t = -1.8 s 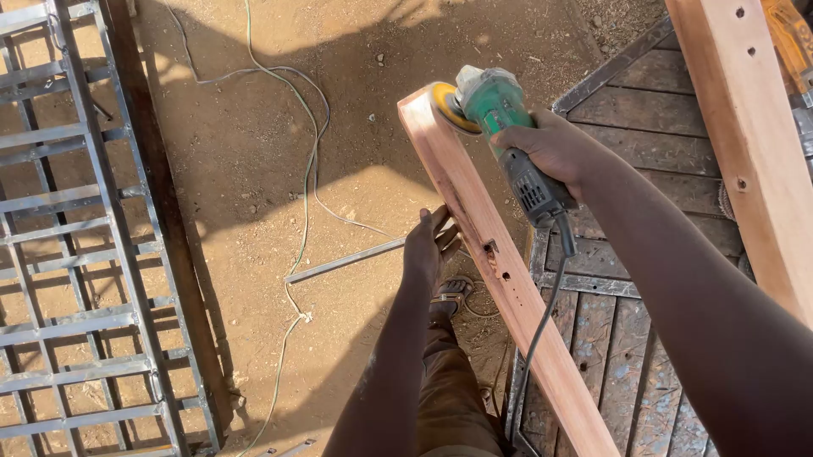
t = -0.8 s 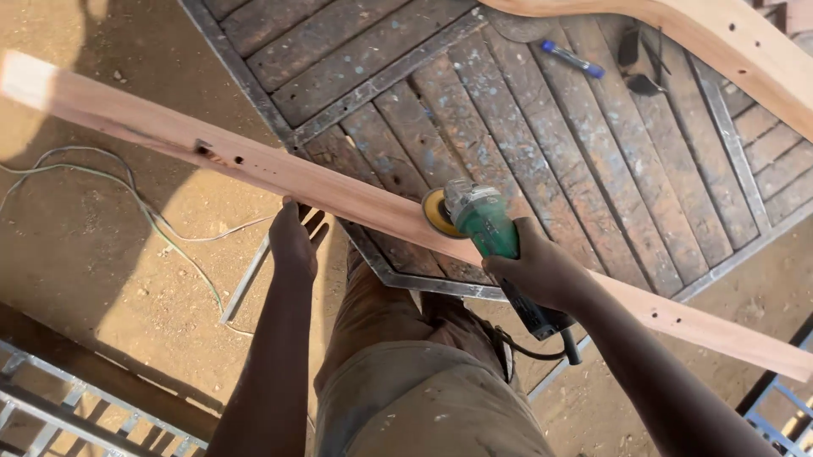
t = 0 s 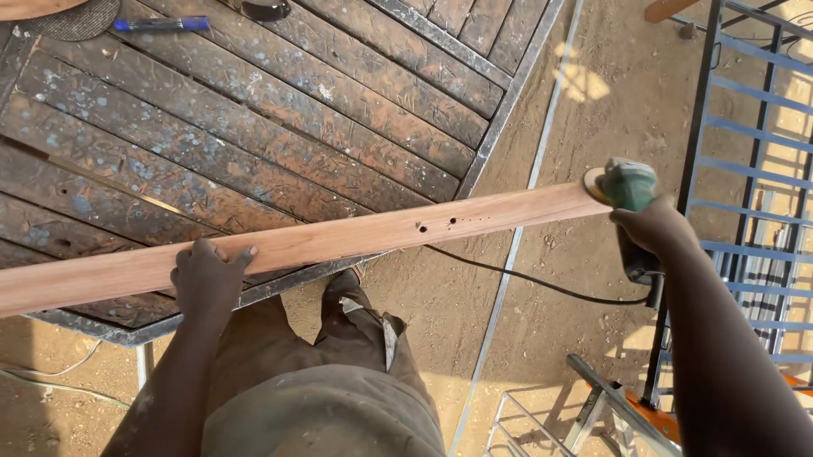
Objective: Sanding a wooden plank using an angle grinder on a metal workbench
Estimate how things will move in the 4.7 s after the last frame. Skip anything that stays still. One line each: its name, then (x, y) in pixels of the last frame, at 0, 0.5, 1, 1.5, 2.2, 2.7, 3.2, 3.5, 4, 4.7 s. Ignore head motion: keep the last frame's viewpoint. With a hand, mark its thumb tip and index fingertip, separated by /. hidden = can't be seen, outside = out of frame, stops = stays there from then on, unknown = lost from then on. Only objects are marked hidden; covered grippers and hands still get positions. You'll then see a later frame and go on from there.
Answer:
green angle grinder: (633, 209) (657, 278) (613, 311) (418, 205) outside outside outside outside (375, 179) (695, 208)
long straight wooden plank: (216, 256) (210, 259) (232, 234) (153, 226) outside outside outside outside (204, 211) (243, 209)
left hand: (253, 249)/(224, 264) (278, 282)/(274, 227) (265, 247)/(276, 199) (148, 244)/(117, 211) outside outside outside outside (145, 215)/(153, 235) (220, 228)/(163, 215)
right hand: (613, 218)/(656, 212) (650, 277)/(643, 285) (612, 311)/(582, 315) (412, 213)/(405, 212) outside outside outside outside (345, 197)/(393, 173) (676, 202)/(693, 213)

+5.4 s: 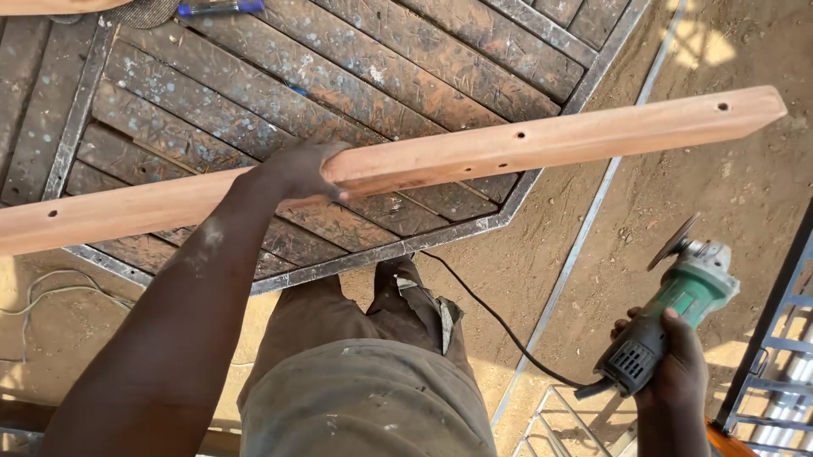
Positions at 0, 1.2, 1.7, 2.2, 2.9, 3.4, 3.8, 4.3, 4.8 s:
green angle grinder: (669, 311) (62, 151) outside outside (181, 148) (633, 87) outside (624, 265) (590, 349)
long straight wooden plank: (286, 185) (55, 195) (4, 200) outside (115, 175) (276, 136) (285, 124) (283, 134) (257, 165)
left hand: (348, 202)/(347, 142) outside outside outside (62, 197)/(14, 207) (265, 144)/(189, 144) (267, 144)/(193, 142) (271, 137)/(218, 146) (339, 177)/(336, 120)
right hand: (668, 315)/(642, 312) (49, 159)/(80, 158) outside outside (150, 175)/(203, 128) (608, 106)/(653, 86) outside (627, 263)/(600, 258) (603, 350)/(574, 331)

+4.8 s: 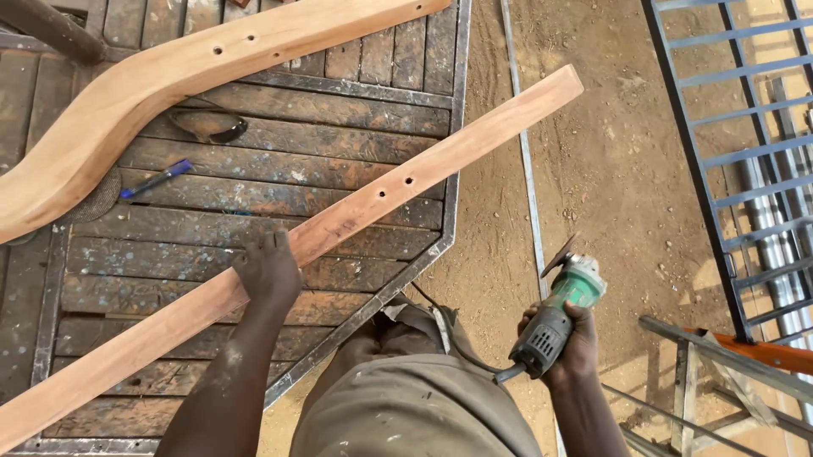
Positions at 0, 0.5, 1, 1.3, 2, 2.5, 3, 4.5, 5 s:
green angle grinder: (559, 311) (591, 415) (607, 379) (596, 324) (598, 301) (598, 278) (597, 284) (630, 321) (605, 311)
long straight wooden plank: (226, 292) (163, 366) (208, 354) (335, 297) (417, 259) (424, 257) (425, 256) (424, 261) (416, 254)
left hand: (300, 273)/(279, 229) (219, 355)/(200, 308) (411, 277)/(395, 252) (469, 187)/(435, 181) (482, 212)/(474, 211) (478, 214)/(470, 218) (477, 214)/(470, 218) (512, 264)/(493, 215) (503, 198)/(485, 221)
right hand: (567, 306)/(541, 304) (598, 418)/(575, 404) (610, 379)/(585, 373) (591, 331)/(587, 325) (597, 328)/(602, 309) (597, 300)/(606, 284) (601, 309)/(610, 292) (627, 336)/(623, 330) (601, 331)/(602, 316)

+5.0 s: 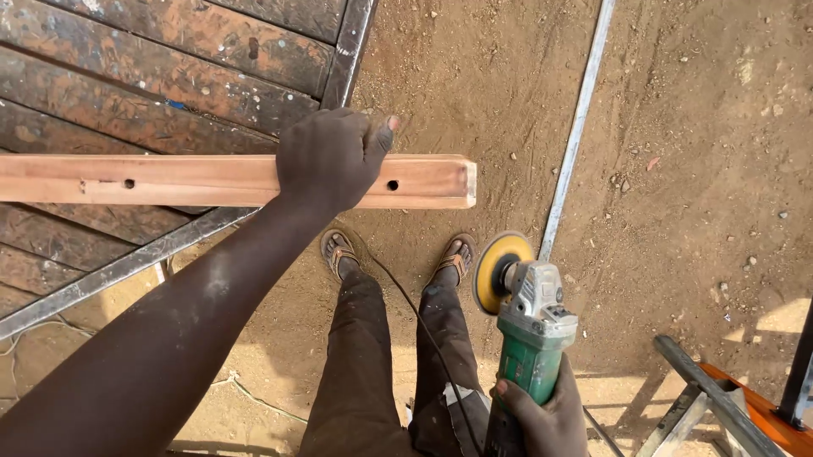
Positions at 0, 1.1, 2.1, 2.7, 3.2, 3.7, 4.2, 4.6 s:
green angle grinder: (527, 355) (514, 297) (516, 334) (588, 350) (532, 311) (523, 257) (528, 245) (523, 233)
long straight wooden plank: (140, 180) (149, 170) (165, 174) (160, 152) (179, 107) (159, 101) (132, 93) (125, 91)
left hand: (392, 122)/(359, 155) (369, 135)/(356, 150) (390, 132)/(365, 141) (422, 181)/(418, 108) (391, 31)/(373, 62) (383, 44)/(364, 70) stops
right hand: (501, 384)/(523, 358) (488, 335)/(526, 313) (488, 372)/(533, 356) (566, 373)/(580, 362) (503, 338)/(527, 316) (498, 292)/(520, 259) (507, 284)/(533, 263) (501, 271)/(524, 244)

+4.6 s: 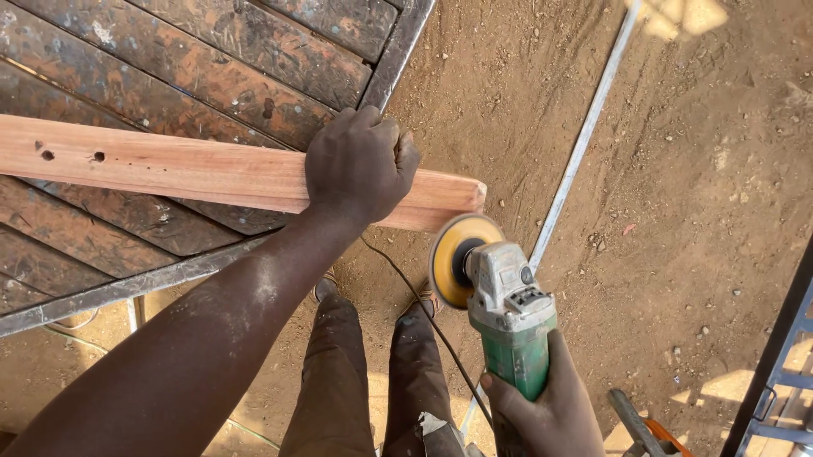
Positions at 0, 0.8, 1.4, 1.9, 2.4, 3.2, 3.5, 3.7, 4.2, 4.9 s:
green angle grinder: (512, 340) (507, 347) (496, 378) (526, 414) (505, 405) (537, 338) (538, 306) (536, 290) (527, 303) (521, 278)
long straight wooden plank: (146, 163) (157, 164) (172, 172) (206, 181) (205, 159) (182, 144) (171, 138) (170, 137) (172, 136) (185, 137)
left hand: (407, 140)/(387, 154) (405, 138)/(386, 154) (424, 140)/(391, 160) (436, 248)/(456, 159) (467, 153)/(455, 138) (430, 92)/(412, 89) (428, 92)/(415, 94) (428, 94)/(413, 96) (432, 93)/(415, 97) (431, 93)/(415, 106)
right hand: (487, 377)/(511, 349) (482, 384)/(512, 349) (477, 414)/(490, 374) (507, 433)/(519, 422) (484, 429)/(500, 403) (506, 375)/(529, 348) (508, 347)/(533, 325) (513, 332)/(544, 304) (502, 341)/(531, 294) (497, 319)/(543, 303)

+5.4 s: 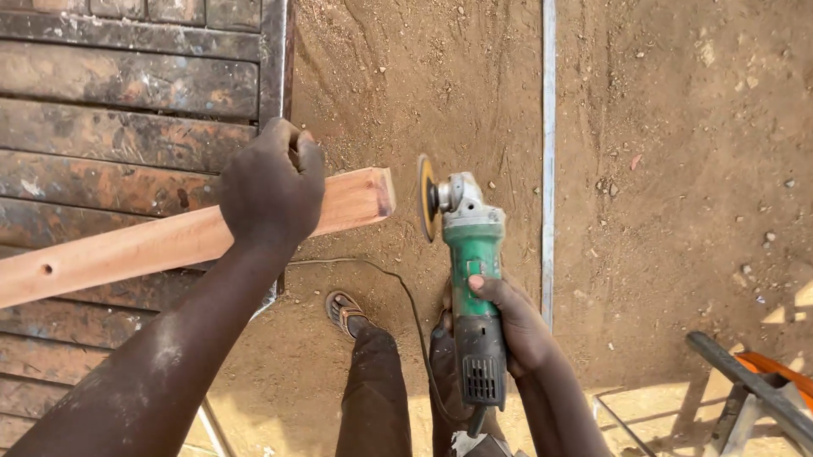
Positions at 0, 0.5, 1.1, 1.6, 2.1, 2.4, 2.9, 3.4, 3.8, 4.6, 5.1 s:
green angle grinder: (473, 273) (454, 260) (452, 240) (460, 243) (462, 251) (462, 252) (465, 281) (466, 255) (465, 234) (468, 229) (466, 236)
long straight wooden plank: (114, 255) (148, 254) (139, 254) (142, 251) (138, 253) (135, 255) (128, 253) stops
right hand: (464, 286)/(458, 280) (454, 264)/(442, 261) (450, 244)/(443, 239) (449, 260)/(446, 245) (452, 271)/(448, 254) (450, 272)/(446, 254) (461, 293)/(456, 281) (459, 280)/(450, 263) (454, 261)/(450, 238) (463, 245)/(456, 230) (458, 252)/(447, 232)

